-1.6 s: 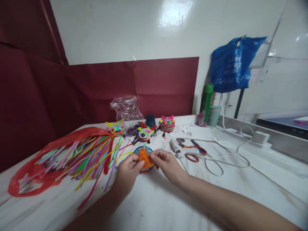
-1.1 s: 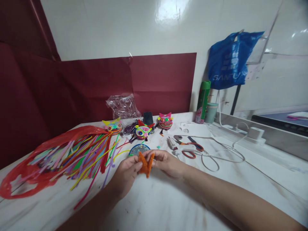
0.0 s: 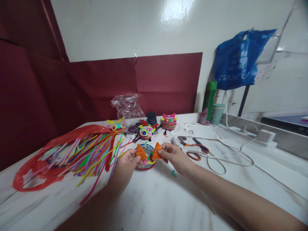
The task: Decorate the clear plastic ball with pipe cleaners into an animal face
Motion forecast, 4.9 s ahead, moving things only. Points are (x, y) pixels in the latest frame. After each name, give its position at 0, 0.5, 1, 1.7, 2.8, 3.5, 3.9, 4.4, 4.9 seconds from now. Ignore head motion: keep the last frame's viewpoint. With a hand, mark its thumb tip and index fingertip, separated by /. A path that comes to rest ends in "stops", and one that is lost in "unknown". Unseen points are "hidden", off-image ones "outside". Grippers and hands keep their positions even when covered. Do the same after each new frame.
orange pipe-cleaner triangle ear: (141, 153) (140, 152) (139, 151) (137, 149) (148, 165) (146, 160) (148, 160) (131, 149) (131, 148)
orange pipe-cleaner triangle ear: (156, 152) (157, 153) (156, 151) (160, 178) (161, 182) stops
left hand: (142, 156)/(141, 155) (141, 155)/(139, 154) (141, 155)/(139, 153) (139, 154)/(135, 154) (152, 165)/(151, 168) (150, 162)/(147, 163) (149, 161)/(148, 164) (134, 149)/(128, 155) (132, 148)/(127, 154)
right hand: (156, 150)/(158, 152) (156, 151)/(158, 152) (157, 153)/(157, 147) (163, 174)/(161, 174) (151, 169)/(153, 170) (156, 155)/(155, 153) (151, 166)/(153, 167) (187, 148)/(186, 149) (187, 146)/(182, 143)

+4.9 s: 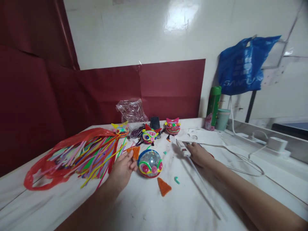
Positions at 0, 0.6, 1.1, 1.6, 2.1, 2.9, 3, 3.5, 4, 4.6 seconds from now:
white hot glue gun: (183, 150) (176, 155) (164, 164) (165, 163) (164, 165) (162, 173) (162, 174) (163, 170) (167, 165) (168, 164)

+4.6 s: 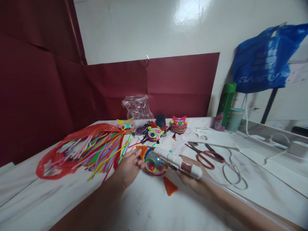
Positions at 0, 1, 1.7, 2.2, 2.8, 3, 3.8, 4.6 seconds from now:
white hot glue gun: (177, 163) (172, 169) (172, 171) (171, 173) (175, 164) (177, 160) (184, 153) (184, 153)
left hand: (144, 150)/(139, 153) (144, 150)/(140, 153) (143, 150)/(139, 152) (143, 150)/(140, 152) (143, 151)/(139, 153) (143, 151)/(139, 153) (147, 145)/(146, 145) (146, 149)/(144, 151)
right hand: (177, 170)/(181, 174) (174, 177)/(182, 182) (174, 177)/(180, 182) (171, 179)/(176, 182) (175, 172)/(179, 176) (177, 167)/(180, 172) unknown

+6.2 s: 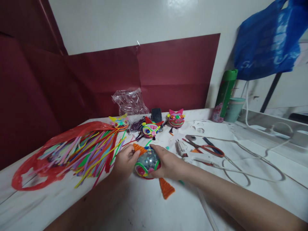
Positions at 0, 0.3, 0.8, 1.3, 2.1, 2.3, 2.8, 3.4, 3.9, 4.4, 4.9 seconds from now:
left hand: (139, 151)/(134, 157) (137, 149)/(137, 153) (140, 152)/(138, 156) (139, 150)/(140, 151) (131, 148)/(134, 147) (137, 153)/(137, 146) (141, 154)/(141, 154) stops
right hand: (149, 176)/(149, 145) (151, 174)/(150, 145) (150, 174)/(149, 146) (150, 174)/(150, 146) (152, 174)/(152, 147) (151, 176)/(151, 147) (150, 179)/(149, 148) (148, 178)/(146, 147) (148, 179)/(144, 153) (148, 178)/(146, 149) (148, 178)/(146, 148)

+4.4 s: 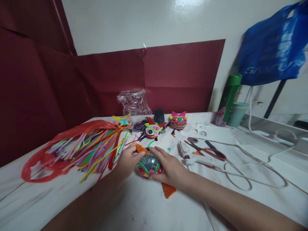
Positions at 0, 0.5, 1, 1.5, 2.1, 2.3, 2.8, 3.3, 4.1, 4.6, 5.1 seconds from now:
orange pipe-cleaner triangle ear: (141, 150) (142, 150) (142, 149) (142, 149) (142, 150) (144, 149) (144, 144) (143, 144) (141, 146) (142, 150) (155, 159)
orange pipe-cleaner triangle ear: (168, 190) (168, 190) (168, 190) (168, 190) (168, 190) (168, 190) (168, 190) (168, 190) (166, 144) (163, 150) (166, 151)
left hand: (144, 152)/(144, 154) (144, 152)/(144, 154) (144, 152)/(145, 153) (144, 152)/(145, 153) (144, 152)/(145, 152) (146, 155)/(142, 143) (152, 167)/(147, 146) (151, 164)/(147, 147) (151, 170)/(147, 149) (153, 173)/(148, 150) (155, 183)/(148, 147)
right hand: (151, 177)/(149, 149) (151, 176)/(150, 147) (152, 176)/(151, 147) (152, 176)/(150, 147) (151, 176)/(151, 147) (152, 174)/(151, 146) (153, 165)/(155, 143) (169, 173)/(170, 173) (164, 143)/(165, 146) (164, 150)/(163, 151) (166, 152)/(165, 153)

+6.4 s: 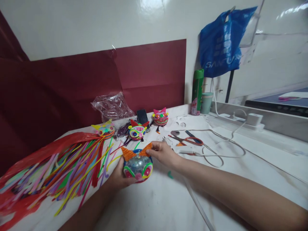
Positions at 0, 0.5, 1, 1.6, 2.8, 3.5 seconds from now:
left hand: (141, 177)/(135, 151) (139, 174)/(132, 152) (137, 180)/(133, 150) (136, 178)/(133, 152) (131, 166)/(132, 151) (136, 163)/(136, 150)

